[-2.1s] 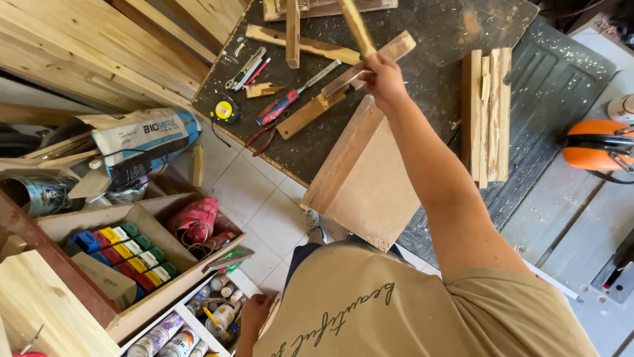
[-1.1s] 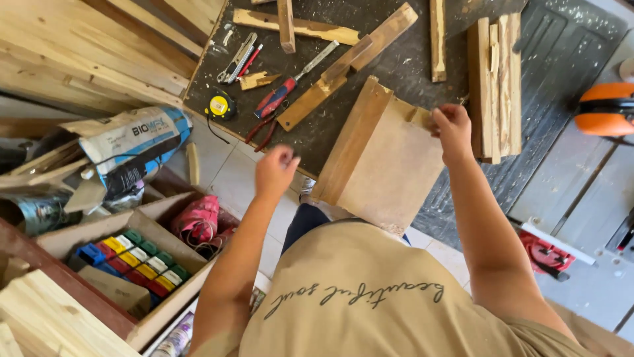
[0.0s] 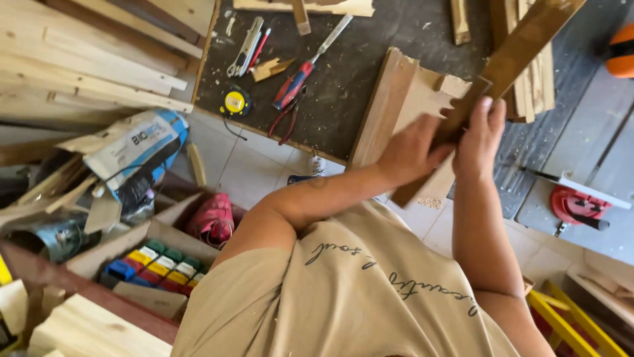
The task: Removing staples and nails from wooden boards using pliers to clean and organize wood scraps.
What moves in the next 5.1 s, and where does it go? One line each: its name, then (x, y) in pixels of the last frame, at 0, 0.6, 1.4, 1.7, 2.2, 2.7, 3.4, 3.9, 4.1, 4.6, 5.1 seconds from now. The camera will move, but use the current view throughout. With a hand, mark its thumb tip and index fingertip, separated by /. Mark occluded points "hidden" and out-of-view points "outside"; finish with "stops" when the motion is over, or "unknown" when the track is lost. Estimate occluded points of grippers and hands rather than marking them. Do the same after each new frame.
long brown stepped wooden slat with a hole: (485, 91) (446, 152) (476, 178) (493, 186) (494, 192) stops
red-handled pliers: (286, 119) (288, 116) (348, 135) (407, 140) (412, 135) (412, 139) (416, 148) (410, 133) (417, 127) (410, 125) (412, 125)
left hand: (450, 145)/(436, 125) (301, 142)/(288, 125) (341, 147)/(334, 146) (399, 149)/(392, 146) (401, 140)/(401, 138) (406, 155)/(400, 151) (419, 172)/(415, 171) (395, 141)/(404, 136) (411, 125)/(409, 125) (398, 138)/(392, 128) (394, 135)/(389, 128)
right hand: (485, 102)/(476, 103) (441, 150)/(445, 141) (451, 177)/(467, 155) (452, 169)/(477, 147) (446, 154)/(467, 128) (443, 155)/(468, 129) (441, 157)/(466, 130) stops

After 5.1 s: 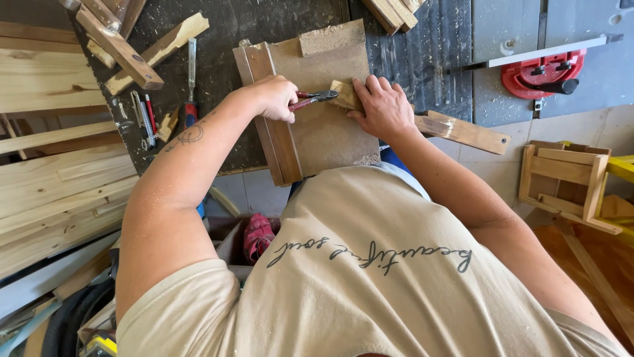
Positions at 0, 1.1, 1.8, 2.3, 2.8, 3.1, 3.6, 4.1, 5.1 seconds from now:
long brown stepped wooden slat with a hole: (420, 120) (423, 123) (434, 123) (427, 120) stops
red-handled pliers: (311, 98) (317, 109) (319, 124) (308, 140) (324, 101) (326, 88) (327, 88) (329, 102) (326, 101)
left hand: (292, 122)/(285, 119) (315, 138)/(299, 137) (329, 146)/(326, 155) (324, 158)/(318, 163) (322, 127)/(314, 118) (319, 113)/(315, 105) (309, 105)/(313, 106) (326, 131)/(316, 127) (322, 119)/(308, 118)
right hand: (351, 116)/(354, 80) (354, 118)/(357, 83) (360, 119)/(359, 86) (345, 116)/(345, 109) (374, 115)/(378, 81) (373, 116)/(377, 80) (374, 117)/(379, 81) (372, 117)/(377, 81) (371, 121)/(373, 84)

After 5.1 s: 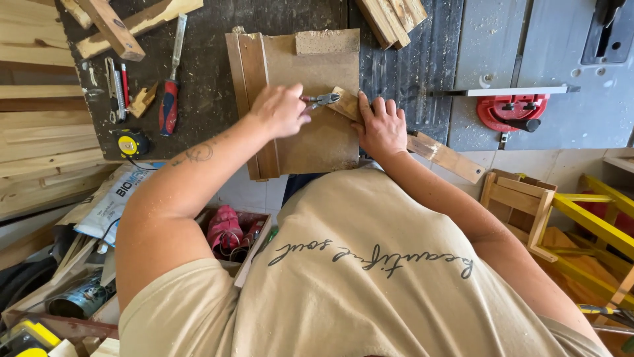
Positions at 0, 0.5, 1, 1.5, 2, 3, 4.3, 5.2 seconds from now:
red-handled pliers: (314, 101) (316, 113) (318, 110) (321, 115) (319, 115) (319, 106) (320, 117) (321, 114)
left hand: (307, 118)/(294, 114) (315, 139)/(306, 137) (315, 131)/(305, 135) (319, 139)/(305, 137) (328, 135)/(318, 139) (312, 133)/(307, 128) (317, 149)/(317, 149) (317, 146)/(314, 146)

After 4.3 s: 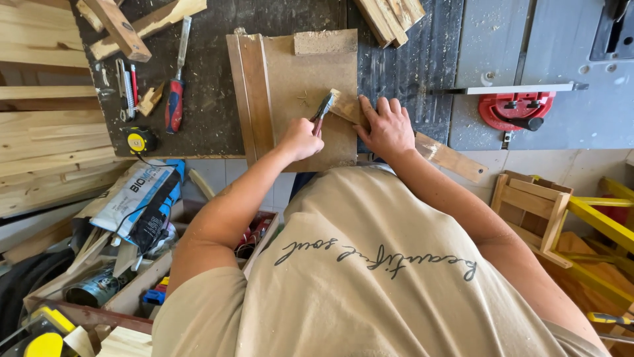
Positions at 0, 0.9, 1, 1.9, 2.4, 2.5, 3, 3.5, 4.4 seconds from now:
long brown stepped wooden slat with a hole: (409, 139) (409, 137) (409, 138) (410, 134) (417, 128) (416, 126) (414, 127) stops
red-handled pliers: (320, 115) (320, 112) (319, 113) (312, 117) (316, 117) (317, 115) (313, 120) (304, 126) (310, 120)
left hand: (316, 147)/(317, 146) (317, 144)/(314, 144) (317, 146)/(315, 144) (313, 146)/(317, 143) (313, 146)/(307, 139) (312, 139)/(306, 138) (322, 152)/(321, 149) (310, 154)/(318, 150) (299, 146)/(302, 138)
right hand: (358, 128)/(362, 95) (357, 128)/(359, 95) (357, 128)/(360, 96) (357, 128)/(358, 96) (358, 128)/(356, 96) (359, 129)/(356, 97) (358, 129)/(355, 98) (323, 116)/(319, 85) (359, 128)/(357, 99)

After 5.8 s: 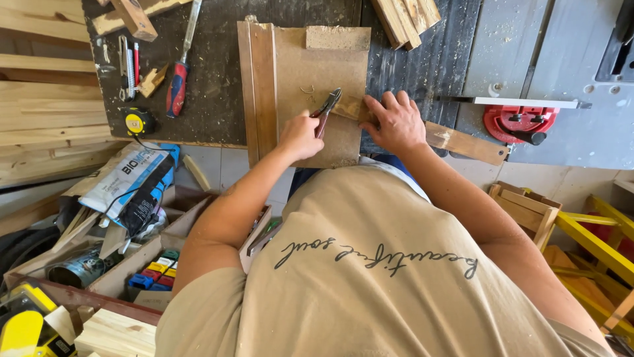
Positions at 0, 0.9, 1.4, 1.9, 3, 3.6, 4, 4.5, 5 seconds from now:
long brown stepped wooden slat with a hole: (420, 131) (419, 129) (423, 118) (421, 123) (426, 124) (426, 120) (423, 120) (422, 120) (417, 120)
red-handled pliers: (324, 111) (299, 127) (321, 117) (335, 99) (332, 106) (328, 103) (314, 124) (342, 104) (337, 108)
left hand: (318, 145)/(320, 139) (307, 152)/(318, 143) (315, 154)/(315, 135) (325, 131)/(325, 126) (331, 144)/(330, 136) (336, 140)/(338, 133) (324, 154)/(331, 146) (334, 140)/(330, 128) (339, 144)/(339, 138)
right hand: (364, 126)/(366, 98) (363, 135)/(362, 94) (374, 112)/(379, 97) (368, 111)/(378, 101) stops

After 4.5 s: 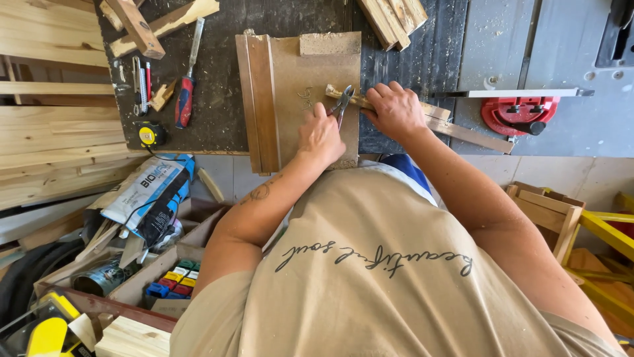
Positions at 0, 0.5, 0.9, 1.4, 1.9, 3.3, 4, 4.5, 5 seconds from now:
long brown stepped wooden slat with a hole: (420, 117) (414, 118) (419, 119) (418, 119) (413, 124) (390, 95) (379, 93) stops
red-handled pliers: (340, 106) (335, 110) (337, 109) (335, 108) (304, 132) (315, 110) (338, 107) (345, 100) (346, 100)
left hand: (333, 141)/(330, 131) (338, 146)/(338, 140) (335, 143)/(327, 127) (333, 145)/(335, 141) (310, 161)/(315, 153) (317, 142)/(320, 129) (333, 138)/(329, 125) (329, 125)/(330, 118) (331, 128)/(330, 123)
right hand: (366, 113)/(374, 102) (363, 113)/(371, 101) (365, 115)/(373, 104) (364, 112)/(373, 103) (373, 119)/(368, 91) (448, 117)/(432, 128) (374, 107)/(396, 88) (374, 115)/(396, 89) (384, 109)/(394, 90)

